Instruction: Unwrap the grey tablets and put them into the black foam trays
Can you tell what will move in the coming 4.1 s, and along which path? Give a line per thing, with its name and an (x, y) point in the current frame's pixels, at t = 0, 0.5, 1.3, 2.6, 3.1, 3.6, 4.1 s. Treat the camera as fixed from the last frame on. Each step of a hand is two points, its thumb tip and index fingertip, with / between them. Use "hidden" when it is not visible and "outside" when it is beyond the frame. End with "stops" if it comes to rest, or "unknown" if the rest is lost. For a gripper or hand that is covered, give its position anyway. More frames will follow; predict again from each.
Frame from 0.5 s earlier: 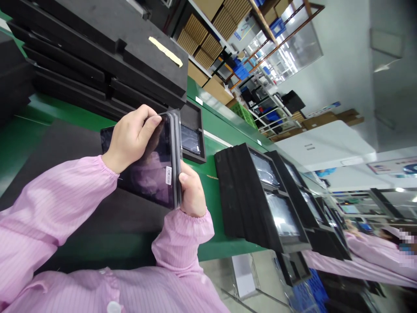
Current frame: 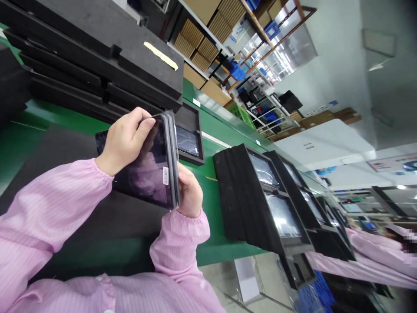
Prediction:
stack of grey tablets: (145, 162) (146, 161) (145, 160) (149, 159) (148, 164) (141, 171) (139, 170)
left hand: (152, 117)/(150, 128) (155, 118)/(152, 129) (153, 118)/(150, 129) (164, 118)/(159, 128) (155, 118)/(155, 131) (142, 118)/(146, 132) (137, 117)/(143, 131)
right hand: (176, 171)/(164, 166) (177, 172)/(159, 164) (178, 168)/(161, 172) (181, 164)/(169, 164) (166, 184)/(161, 157) (168, 183)/(154, 160) (161, 182)/(147, 159)

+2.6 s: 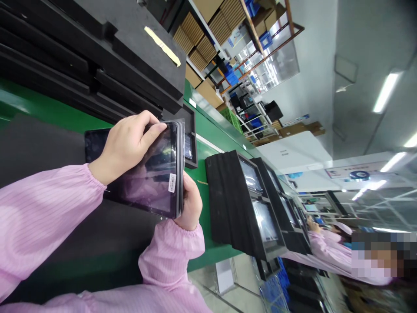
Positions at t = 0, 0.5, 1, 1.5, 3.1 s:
stack of grey tablets: (143, 169) (142, 178) (134, 189) (132, 188) (102, 195)
left hand: (165, 123)/(156, 131) (154, 122)/(152, 135) (140, 124)/(142, 138) (133, 121)/(139, 136) (76, 71)/(101, 109)
right hand: (179, 176)/(165, 175) (164, 206)/(159, 170) (166, 204)/(151, 175) (160, 205)/(142, 173) (93, 275)/(98, 257)

